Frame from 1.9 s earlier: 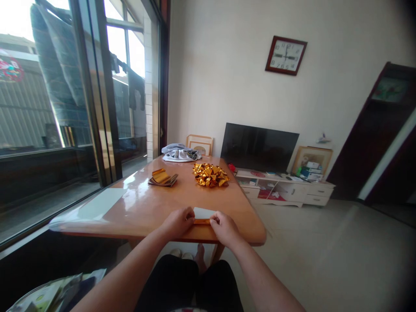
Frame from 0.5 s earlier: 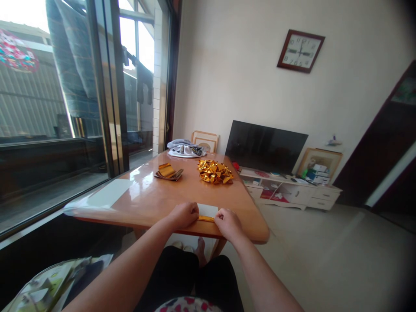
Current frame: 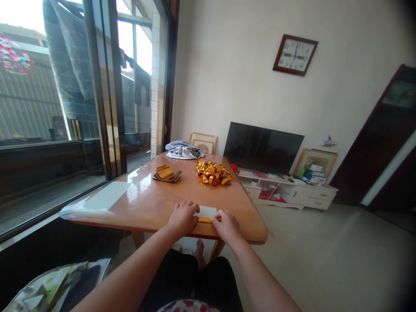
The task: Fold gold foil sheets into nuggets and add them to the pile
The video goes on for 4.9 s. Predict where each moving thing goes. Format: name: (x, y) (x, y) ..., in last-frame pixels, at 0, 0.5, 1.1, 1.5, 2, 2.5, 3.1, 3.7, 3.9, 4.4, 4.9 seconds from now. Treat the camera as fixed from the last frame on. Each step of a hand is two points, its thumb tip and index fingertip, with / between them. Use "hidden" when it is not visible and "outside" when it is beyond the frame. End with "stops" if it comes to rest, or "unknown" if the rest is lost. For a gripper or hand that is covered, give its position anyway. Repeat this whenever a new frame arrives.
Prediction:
gold foil sheet with white back: (206, 215) (205, 215) (205, 215) (205, 214) (205, 214) (204, 214) (205, 214) (208, 213) (208, 213) (211, 204) (208, 214)
left hand: (195, 217)/(199, 215) (205, 229)/(207, 230) (207, 233)/(208, 231) (208, 233)/(211, 226) (201, 228)/(203, 225) (191, 222)/(190, 226) (195, 221)/(200, 217) (199, 212)/(200, 215) (199, 207)/(202, 210) (213, 205)/(211, 208) (205, 206)/(208, 206)
right hand: (217, 220)/(216, 222) (218, 221)/(216, 220) (211, 229)/(210, 219) (210, 232)/(210, 219) (209, 232)/(211, 218) (210, 230)/(211, 219) (211, 230)/(211, 219) (215, 224)/(213, 215) (218, 215)/(216, 213) (216, 214)/(215, 216) (222, 209)/(220, 206)

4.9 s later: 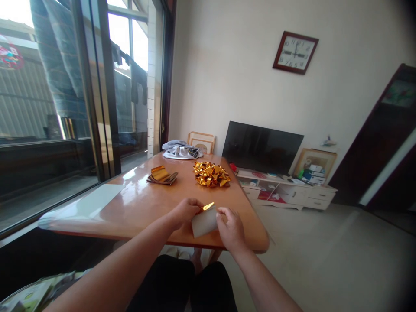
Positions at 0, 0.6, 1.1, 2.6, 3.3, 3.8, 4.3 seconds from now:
gold foil sheet with white back: (205, 220) (202, 219) (200, 218) (199, 215) (195, 210) (195, 210) (199, 204)
left hand: (202, 212)/(205, 212) (201, 207)/(204, 207) (187, 205)/(191, 205) (194, 209)/(198, 208) (194, 205)/(193, 210) (192, 221)/(196, 206) (198, 204)/(194, 210)
right hand: (220, 215)/(218, 211) (216, 209)/(213, 208) (214, 211)/(213, 210) (213, 209)/(211, 210) (204, 213)/(204, 209) (203, 215)/(202, 215) (207, 208)/(206, 211)

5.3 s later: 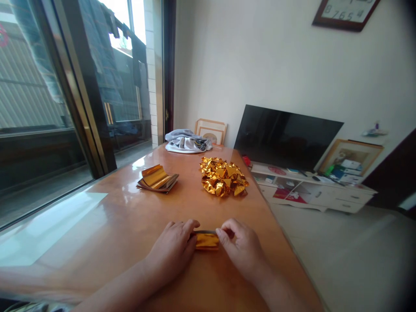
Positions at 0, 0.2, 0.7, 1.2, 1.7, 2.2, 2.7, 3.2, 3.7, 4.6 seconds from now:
left hand: (196, 237)/(200, 229) (197, 237)/(200, 229) (195, 237)/(200, 230) (186, 240)/(195, 228) (184, 242)/(193, 222) (190, 240)/(193, 246) (194, 241)/(196, 249) (194, 245)/(201, 247) (197, 247)/(200, 252) (214, 290)/(209, 249)
right hand: (219, 233)/(222, 238) (211, 249)/(206, 247) (203, 263)/(199, 247) (204, 264)/(201, 250) (207, 261)/(202, 251) (208, 261)/(202, 251) (232, 232)/(225, 231) (217, 252)/(215, 252) (219, 249)/(216, 252) (219, 248)/(214, 250)

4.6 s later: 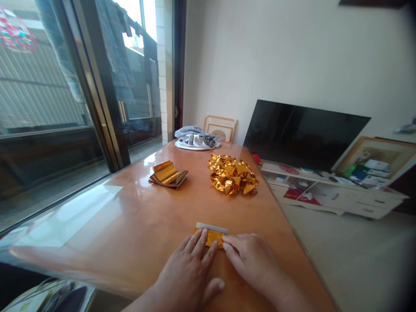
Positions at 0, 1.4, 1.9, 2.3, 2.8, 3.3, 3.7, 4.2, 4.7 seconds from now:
left hand: (223, 285)/(219, 245) (225, 281)/(223, 248) (224, 282)/(225, 251) (219, 283)/(219, 253) (196, 274)/(203, 249) (202, 267)/(199, 254) (203, 237)/(201, 239) (204, 230)/(208, 226) (195, 231)/(198, 235)
right hand: (228, 244)/(223, 247) (226, 269)/(223, 247) (227, 266)/(224, 252) (229, 266)/(224, 254) (229, 266)/(224, 253) (228, 261)/(223, 254) (225, 242)/(223, 244) (225, 235)/(221, 231) (224, 235)/(223, 237)

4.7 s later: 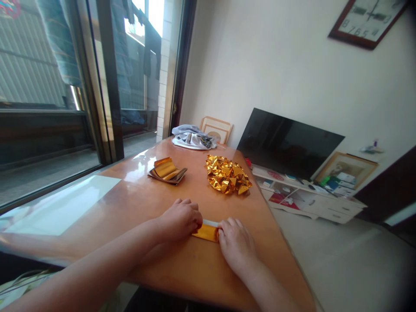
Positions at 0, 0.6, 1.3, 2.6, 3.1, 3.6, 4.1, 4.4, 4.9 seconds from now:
left hand: (195, 225)/(198, 229) (195, 226)/(200, 227) (193, 223)/(200, 226) (199, 222)/(196, 223) stops
right hand: (222, 230)/(220, 232) (201, 237)/(201, 237) (208, 229)/(207, 237) (210, 232)/(209, 236) (209, 234)/(204, 235) (208, 235)/(203, 234) (209, 236)/(203, 235) (209, 235)/(202, 234) (209, 235)/(204, 238)

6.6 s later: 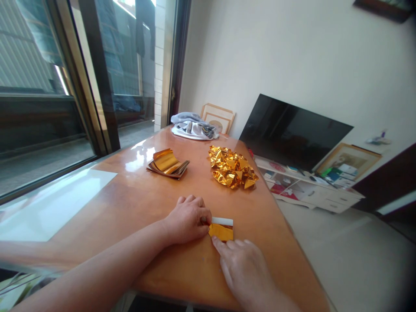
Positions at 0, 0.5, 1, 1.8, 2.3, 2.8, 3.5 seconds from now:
left hand: (207, 229)/(209, 225) (201, 219)/(209, 224) (206, 224)/(212, 230) (215, 235)/(215, 235) (218, 238)/(214, 234) (219, 233)/(213, 234) (219, 232)/(212, 233)
right hand: (226, 255)/(213, 241) (226, 255)/(213, 240) (225, 254)/(213, 243) (238, 239)/(231, 232) (235, 241)/(230, 231) (234, 243)/(229, 231) (236, 235)/(229, 232)

